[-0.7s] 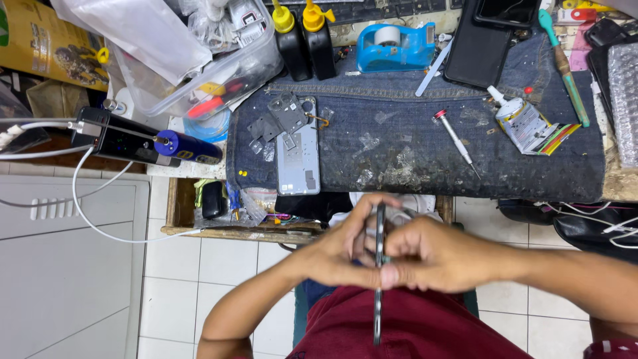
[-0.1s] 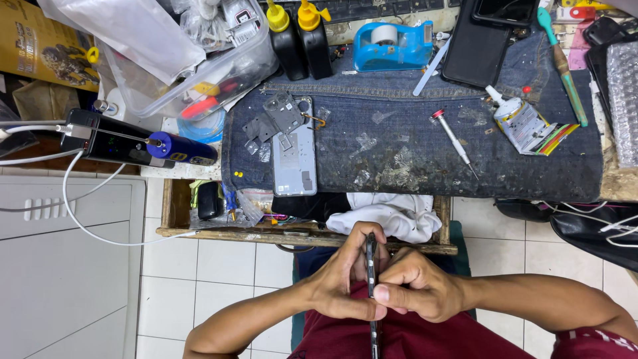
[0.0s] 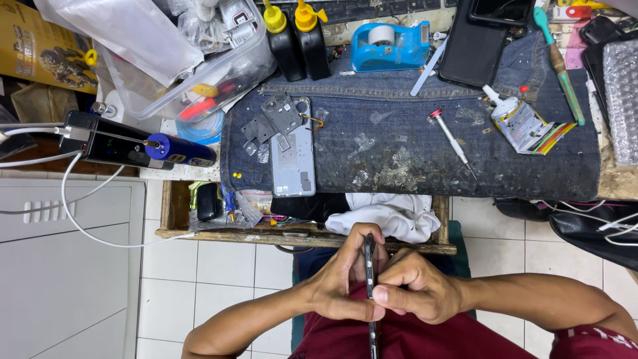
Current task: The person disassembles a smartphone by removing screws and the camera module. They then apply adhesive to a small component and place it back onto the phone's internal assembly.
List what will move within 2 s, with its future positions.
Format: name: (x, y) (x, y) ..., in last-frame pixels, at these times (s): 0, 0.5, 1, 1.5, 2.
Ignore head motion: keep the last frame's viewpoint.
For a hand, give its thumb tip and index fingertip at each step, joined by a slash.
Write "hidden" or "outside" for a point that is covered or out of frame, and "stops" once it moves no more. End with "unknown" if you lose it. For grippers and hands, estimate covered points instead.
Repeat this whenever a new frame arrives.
opened smartphone with exposed internals: (371, 297) (369, 302) (350, 302) (338, 252) (332, 234)
white phone battery with yellow edges: hidden hidden (407, 315) (382, 201) (378, 97)
left hand: (379, 312)/(383, 243) (376, 314)/(381, 246) (340, 311)/(346, 239) (333, 238)/(325, 185) (318, 216)/(294, 184)
right hand: (379, 292)/(400, 313) (378, 297)/(406, 313) (417, 283)/(433, 295) (398, 187)/(403, 166) (417, 141)/(404, 127)

